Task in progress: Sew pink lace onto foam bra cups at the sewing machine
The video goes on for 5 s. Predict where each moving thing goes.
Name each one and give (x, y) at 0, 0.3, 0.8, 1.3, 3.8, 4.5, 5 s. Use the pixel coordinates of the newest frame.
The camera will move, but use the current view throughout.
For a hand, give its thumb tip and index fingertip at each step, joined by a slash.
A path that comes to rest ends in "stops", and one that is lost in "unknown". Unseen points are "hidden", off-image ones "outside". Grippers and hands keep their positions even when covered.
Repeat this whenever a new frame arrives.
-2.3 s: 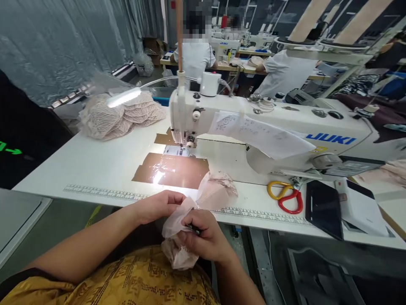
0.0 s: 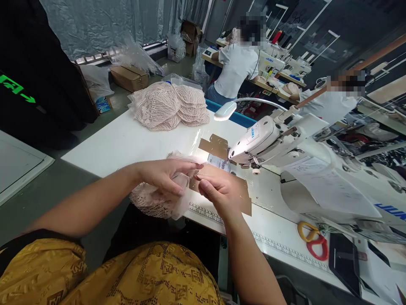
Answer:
pink lace bra cup: (184, 167) (183, 180) (189, 188) (214, 206) (214, 246) (219, 211) (211, 210)
pink lace bra cup: (159, 198) (131, 162) (137, 149) stops
black thread snips: (200, 179) (252, 199) (263, 210) stops
left hand: (182, 195)/(200, 178) (159, 140)/(162, 121) (182, 190)/(183, 192) (208, 221)/(213, 197) unknown
right hand: (202, 181)/(195, 184) (252, 202)/(250, 196) (222, 216)/(215, 211) (217, 201)/(210, 196) (221, 243)/(222, 236) (231, 210)/(227, 194) (223, 205)/(220, 199)

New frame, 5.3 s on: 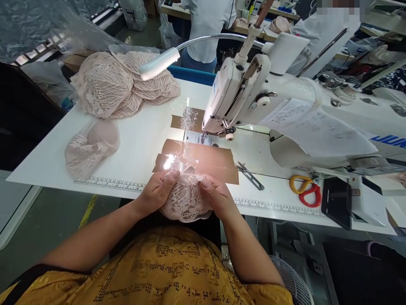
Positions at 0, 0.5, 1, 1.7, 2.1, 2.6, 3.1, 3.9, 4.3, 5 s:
pink lace bra cup: (186, 196) (184, 200) (187, 183) (180, 191) (175, 196) (174, 194) (177, 195) (154, 146) (176, 145) (179, 153)
left hand: (178, 171)/(174, 191) (181, 180)/(183, 182) (155, 168)/(180, 170) (153, 232)/(144, 241) (172, 198)/(177, 189) (174, 182)/(177, 179) (181, 168)/(179, 179) (153, 125)/(151, 130) (201, 154)/(195, 157) (198, 149)/(199, 151)
right hand: (201, 177)/(195, 189) (196, 185)/(200, 198) (213, 174)/(208, 186) unknown

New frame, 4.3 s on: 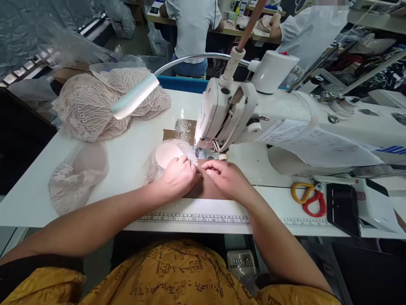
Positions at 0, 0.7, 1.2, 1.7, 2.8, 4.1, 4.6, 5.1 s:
pink lace bra cup: (170, 162) (173, 170) (174, 162) (174, 158) (151, 171) (101, 175) stops
pink lace bra cup: (78, 176) (78, 176) (78, 176) (78, 176) (72, 183) (277, 214) (179, 196) (172, 244)
left hand: (196, 170)/(191, 174) (192, 168)/(194, 168) (192, 160)/(197, 157) (192, 158)/(197, 153) (42, 176)/(56, 173) (131, 203)/(129, 174) (141, 201)/(152, 195) (154, 230)/(163, 183)
right hand: (208, 170)/(200, 171) (204, 174)/(194, 172) (204, 167)/(196, 161) (205, 168)/(195, 163) (199, 169)/(196, 164) (241, 225)/(235, 212) (203, 202)/(206, 203) (182, 228)/(176, 218)

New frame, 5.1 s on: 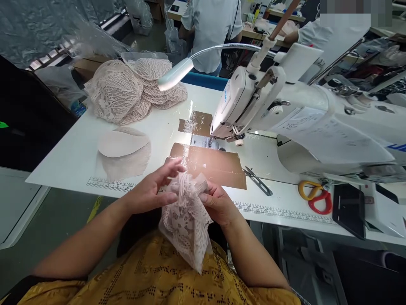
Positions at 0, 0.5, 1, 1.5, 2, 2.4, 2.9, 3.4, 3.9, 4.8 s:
pink lace bra cup: (186, 216) (190, 193) (189, 195) (190, 193) (197, 185) (199, 180) (179, 200) (179, 195) (180, 194) (183, 198)
left hand: (174, 197)/(182, 161) (176, 193)/(183, 189) (169, 173)/(178, 177) (189, 200)/(197, 182) (182, 196)/(194, 185) (173, 212)/(159, 219) (182, 198)/(177, 194) (183, 193)/(175, 192) (185, 190)/(178, 189) (189, 183)/(190, 186)
right hand: (200, 196)/(192, 192) (213, 184)/(209, 163) (214, 173)/(204, 181) (199, 185)/(200, 192) (205, 179)/(209, 182) (218, 172)/(222, 174) (184, 195)/(187, 193) (199, 181)/(190, 183) (187, 186)/(189, 175) (191, 180)/(196, 183)

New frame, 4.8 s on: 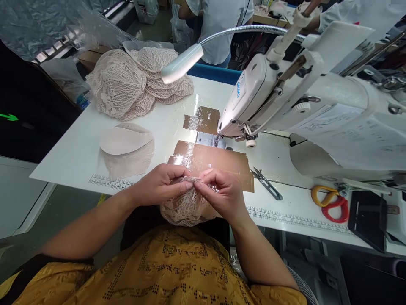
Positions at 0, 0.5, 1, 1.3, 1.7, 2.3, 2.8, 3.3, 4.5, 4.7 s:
pink lace bra cup: (187, 203) (191, 204) (154, 132) (190, 144) (193, 143) (193, 134) (193, 135) (194, 150) (197, 177) (197, 177)
left hand: (193, 186)/(194, 188) (200, 182)/(194, 189) (177, 120)/(173, 130) (206, 158)/(206, 162) (215, 154)/(212, 158) (214, 147)/(217, 146) (212, 145)/(217, 140) (199, 165)/(208, 163) (204, 163)/(209, 157) (207, 164)/(214, 155)
right hand: (196, 183)/(200, 186) (198, 184)/(201, 185) (243, 163)/(238, 161) (225, 158)/(216, 158) (220, 161)/(213, 160) (222, 157)/(213, 149) (225, 160)/(213, 150) (226, 159)/(215, 152) (226, 163)/(216, 165) (227, 161)/(214, 154)

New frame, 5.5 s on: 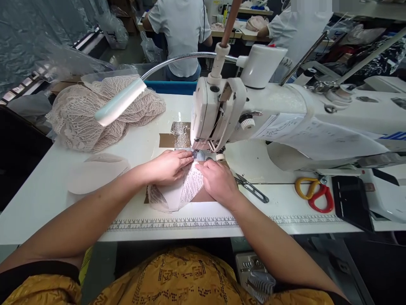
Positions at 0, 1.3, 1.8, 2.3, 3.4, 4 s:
pink lace bra cup: (176, 185) (168, 175) (168, 175) (168, 175) (167, 164) (166, 156)
left hand: (185, 170)/(195, 159) (186, 187)/(194, 184) (185, 186)/(194, 183) (184, 182)/(197, 175) (181, 168)/(194, 162) (185, 168)/(195, 164)
right hand: (206, 172)/(195, 167) (208, 194)/(196, 189) (209, 193)/(197, 188) (210, 190)/(198, 183) (205, 177)/(197, 175) (205, 171)/(195, 166)

